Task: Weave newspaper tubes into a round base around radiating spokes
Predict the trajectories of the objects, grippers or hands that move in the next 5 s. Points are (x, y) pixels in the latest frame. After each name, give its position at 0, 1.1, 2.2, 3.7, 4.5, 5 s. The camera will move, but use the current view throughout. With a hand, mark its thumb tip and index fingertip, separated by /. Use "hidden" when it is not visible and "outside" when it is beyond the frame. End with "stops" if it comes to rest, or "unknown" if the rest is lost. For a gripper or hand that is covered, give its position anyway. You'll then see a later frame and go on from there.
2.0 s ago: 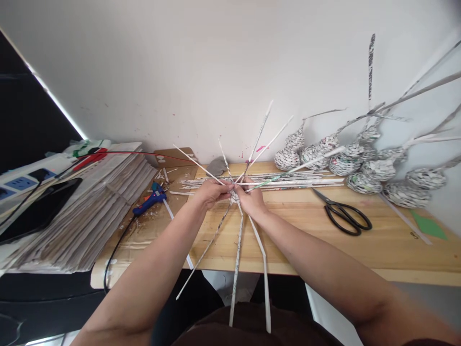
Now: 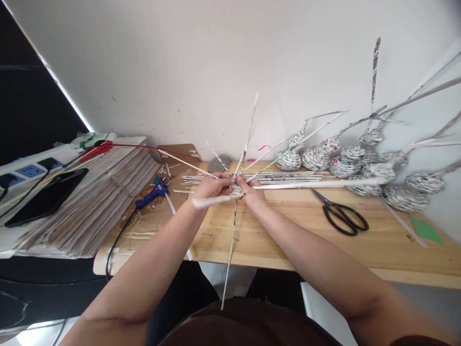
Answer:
woven newspaper base with radiating spokes: (236, 188) (235, 190) (240, 175) (229, 193) (229, 196) (231, 197)
left hand: (239, 180)/(231, 180) (226, 181)/(224, 176) (243, 165)/(232, 162) (229, 187)/(222, 183) (231, 193)/(224, 189) (232, 191)/(224, 188)
right hand: (236, 176)/(233, 182) (233, 178)/(238, 187) (243, 166)/(236, 169) (229, 187)/(231, 186) (226, 189)/(230, 190) (226, 189)/(233, 190)

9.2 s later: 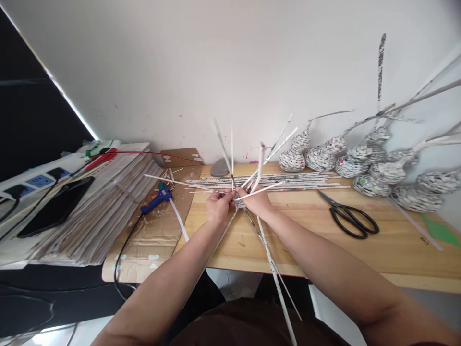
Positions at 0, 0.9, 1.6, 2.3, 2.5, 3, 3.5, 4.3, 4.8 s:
woven newspaper base with radiating spokes: (238, 202) (238, 200) (237, 198) (237, 199) (237, 199) (235, 199) (236, 199) (238, 193) (229, 184)
left hand: (238, 190)/(231, 191) (233, 193)/(233, 192) (232, 189)/(227, 187) (232, 189)/(227, 187) (221, 182)/(220, 197) (234, 189)/(232, 182) (239, 192)/(227, 189) (236, 188)/(232, 187) (227, 177)/(221, 176)
right hand: (237, 188)/(241, 194) (236, 191)/(237, 193) (237, 190)/(236, 190) (235, 192)/(236, 193) (236, 191)/(236, 193) (235, 192)/(235, 194) (235, 191)/(234, 192) (242, 180)/(243, 183) (255, 164)/(242, 177)

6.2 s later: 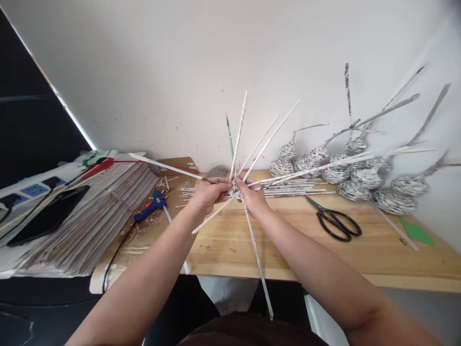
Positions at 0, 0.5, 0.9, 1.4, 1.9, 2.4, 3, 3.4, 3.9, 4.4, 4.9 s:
woven newspaper base with radiating spokes: (236, 190) (235, 193) (234, 194) (233, 195) (233, 195) (233, 195) (235, 191) (236, 186) (236, 185) (224, 208) (224, 208)
left hand: (235, 186)/(231, 183) (234, 186)/(227, 186) (230, 186)/(230, 186) (231, 187)/(227, 191) (232, 185)/(225, 194) (234, 186)/(229, 189) (217, 181)/(217, 177) (234, 184)/(233, 179) (234, 194)/(236, 177) (224, 205)/(217, 203) (223, 202)/(216, 200)
right hand: (235, 178)/(231, 180) (234, 181)/(231, 183) (231, 184)/(230, 186) (233, 182)/(231, 189) (234, 182)/(231, 189) (234, 182)/(232, 192) (237, 180)/(236, 189) (238, 177)/(235, 183) (236, 176)/(233, 183) (218, 199)/(223, 207) (221, 200)/(225, 202)

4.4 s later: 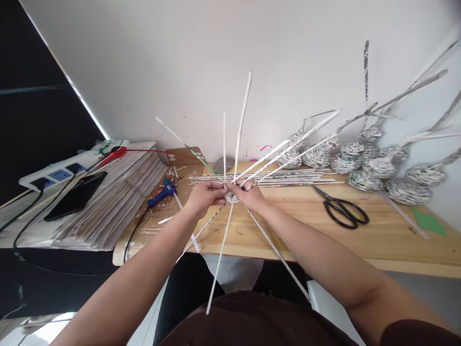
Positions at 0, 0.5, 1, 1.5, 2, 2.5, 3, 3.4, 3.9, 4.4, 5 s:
right hand: (226, 185)/(231, 193) (229, 187)/(232, 189) (229, 190)/(230, 189) (229, 188)/(230, 186) (230, 186)/(232, 182) (228, 188)/(229, 190) (230, 187)/(231, 189) (232, 188)/(232, 188) (233, 187)/(234, 187) (232, 187)/(232, 188) (232, 185)/(235, 192)

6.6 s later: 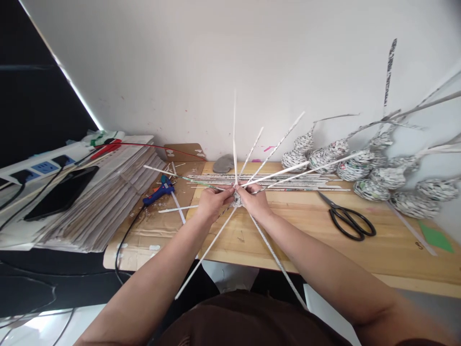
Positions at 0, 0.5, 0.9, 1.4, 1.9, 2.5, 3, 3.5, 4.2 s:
left hand: (239, 189)/(233, 188) (232, 182)/(230, 191) unknown
right hand: (234, 185)/(233, 187) (235, 185)/(231, 186) (239, 184)/(235, 184) (236, 185)/(232, 185) (239, 180)/(244, 187) (246, 174)/(248, 179) (236, 185)/(237, 185) stops

